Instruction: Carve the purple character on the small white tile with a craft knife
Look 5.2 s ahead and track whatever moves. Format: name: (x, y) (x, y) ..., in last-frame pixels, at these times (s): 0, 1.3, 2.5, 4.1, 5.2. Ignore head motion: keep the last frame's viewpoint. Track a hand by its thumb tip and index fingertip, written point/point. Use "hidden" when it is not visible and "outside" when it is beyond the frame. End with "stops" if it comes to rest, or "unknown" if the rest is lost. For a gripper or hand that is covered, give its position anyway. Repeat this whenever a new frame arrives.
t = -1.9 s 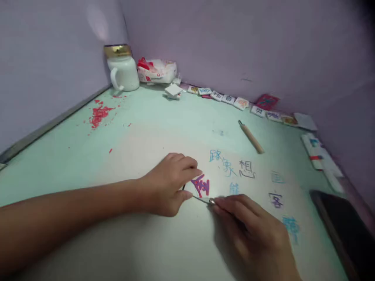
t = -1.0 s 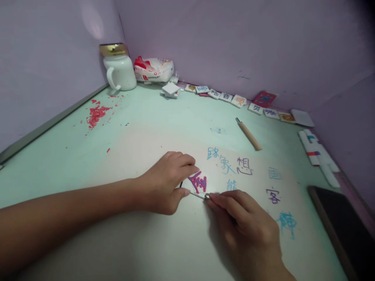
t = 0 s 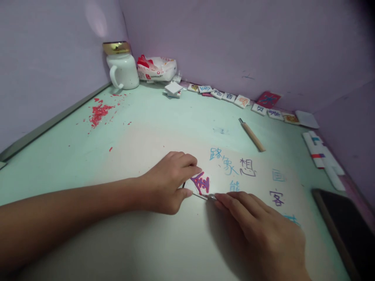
small white tile with purple character: (200, 184) (215, 191) (200, 176) (200, 191) (200, 193)
silver craft knife: (212, 197) (267, 195) (244, 207) hidden (263, 199)
left hand: (188, 190)/(203, 177) (200, 206)/(231, 203) (197, 189)/(198, 167) (197, 197)/(205, 180) (199, 202)/(200, 185)
right hand: (230, 202)/(218, 197) (267, 194)/(259, 193) (239, 195)/(235, 191) unknown

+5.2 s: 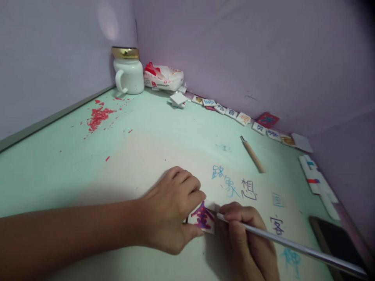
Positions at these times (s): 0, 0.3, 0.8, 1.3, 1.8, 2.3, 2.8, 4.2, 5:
right hand: (236, 219)/(224, 222) (233, 217)/(222, 220) (230, 216)/(220, 220) (229, 217)/(221, 223) (231, 217)/(224, 227) (231, 219)/(223, 225) (226, 219)/(219, 223) stops

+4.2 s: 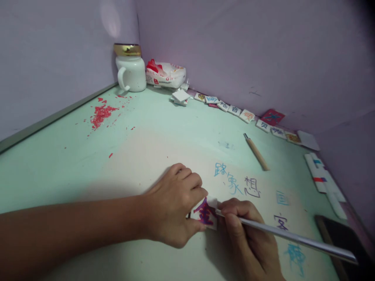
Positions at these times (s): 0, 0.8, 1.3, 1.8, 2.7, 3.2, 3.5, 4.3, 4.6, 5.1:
silver craft knife: (275, 231) (275, 230) (273, 224) (268, 219) (269, 216) (274, 226) (274, 223) (272, 223) (288, 220) (285, 223)
left hand: (204, 225)/(204, 204) (201, 223)/(203, 204) (203, 225)/(203, 204) (203, 225)/(203, 204) (203, 225)/(203, 204) (202, 223)/(203, 204) (204, 224)/(204, 204) (203, 223)/(203, 205) (188, 214)/(217, 193) (192, 217)/(211, 199)
right hand: (229, 213)/(222, 219) (228, 213)/(220, 222) (231, 208)/(222, 219) (229, 206)/(222, 217) (230, 206)/(223, 215) (228, 208)/(221, 221) (231, 206)/(223, 216) (229, 208)/(222, 219) (256, 206)/(246, 212) (243, 208)/(235, 209)

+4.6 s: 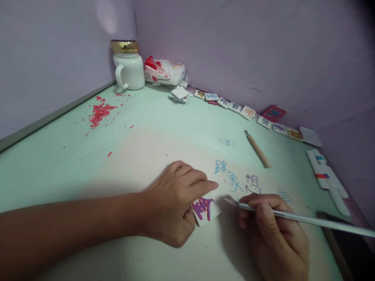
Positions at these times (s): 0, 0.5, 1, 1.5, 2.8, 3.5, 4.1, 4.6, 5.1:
small white tile with purple character: (204, 209) (204, 207) (203, 207) (204, 207) (203, 202) (199, 200) (199, 201) (199, 205) (198, 204)
silver craft knife: (290, 216) (286, 219) (281, 219) (281, 223) (261, 198) (264, 194) hidden hidden (295, 218)
left hand: (188, 212)/(217, 191) (192, 215)/(211, 197) (196, 215)/(209, 198) (197, 216)/(209, 199) (200, 213)/(212, 190) (197, 209)/(204, 185) (201, 216)/(199, 185) (201, 210)/(197, 191) (196, 213)/(202, 188)
right hand: (257, 203)/(247, 209) (243, 206)/(235, 206) (237, 208)/(230, 215) (232, 209)/(226, 216) (244, 189)/(231, 204) (245, 185)/(230, 200) unknown

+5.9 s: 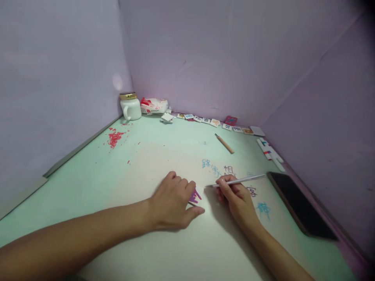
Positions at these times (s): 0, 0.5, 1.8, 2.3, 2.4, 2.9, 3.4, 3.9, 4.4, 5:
small white tile with purple character: (194, 196) (195, 206) (197, 215) stops
silver craft knife: (236, 181) (240, 191) (237, 202) (236, 202) (237, 202) (235, 205) (235, 204) (235, 206) stops
left hand: (203, 210)/(194, 192) (198, 217)/(192, 200) (198, 231)/(191, 211) (200, 234)/(195, 210) (200, 233)/(195, 211) (200, 233)/(195, 211) (200, 232)/(194, 211) (201, 232)/(195, 210) stops
right hand: (218, 177)/(219, 186) (221, 186)/(221, 194) (218, 200)/(214, 208) (216, 203)/(213, 211) (216, 203)/(213, 212) (212, 205)/(210, 213) stops

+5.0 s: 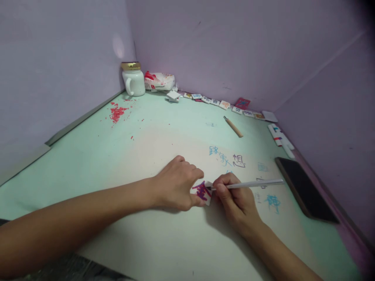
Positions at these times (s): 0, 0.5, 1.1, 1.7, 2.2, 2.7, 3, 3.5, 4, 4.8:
small white tile with purple character: (202, 191) (201, 191) (202, 192) (201, 191) (201, 191) (201, 191) (201, 191) (201, 190) (197, 158) (194, 173)
silver craft knife: (244, 184) (245, 185) (244, 182) (243, 179) (243, 179) (243, 182) (242, 182) (247, 178) (255, 166) (249, 163)
left hand: (204, 204)/(196, 186) (203, 203)/(195, 187) (205, 203)/(196, 186) (204, 205)/(196, 186) (204, 204)/(195, 186) (204, 204)/(196, 186) (204, 204)/(196, 187) (204, 203)/(195, 185) (209, 173)/(197, 151) (196, 181)/(190, 169)
right hand: (217, 183)/(216, 192) (217, 183)/(216, 192) (217, 181)/(215, 192) (219, 179)/(216, 194) (217, 179)/(215, 193) (216, 180)/(214, 190) (216, 181)/(214, 191) (223, 174)/(220, 186) (238, 159)/(231, 167) (231, 157)/(227, 165)

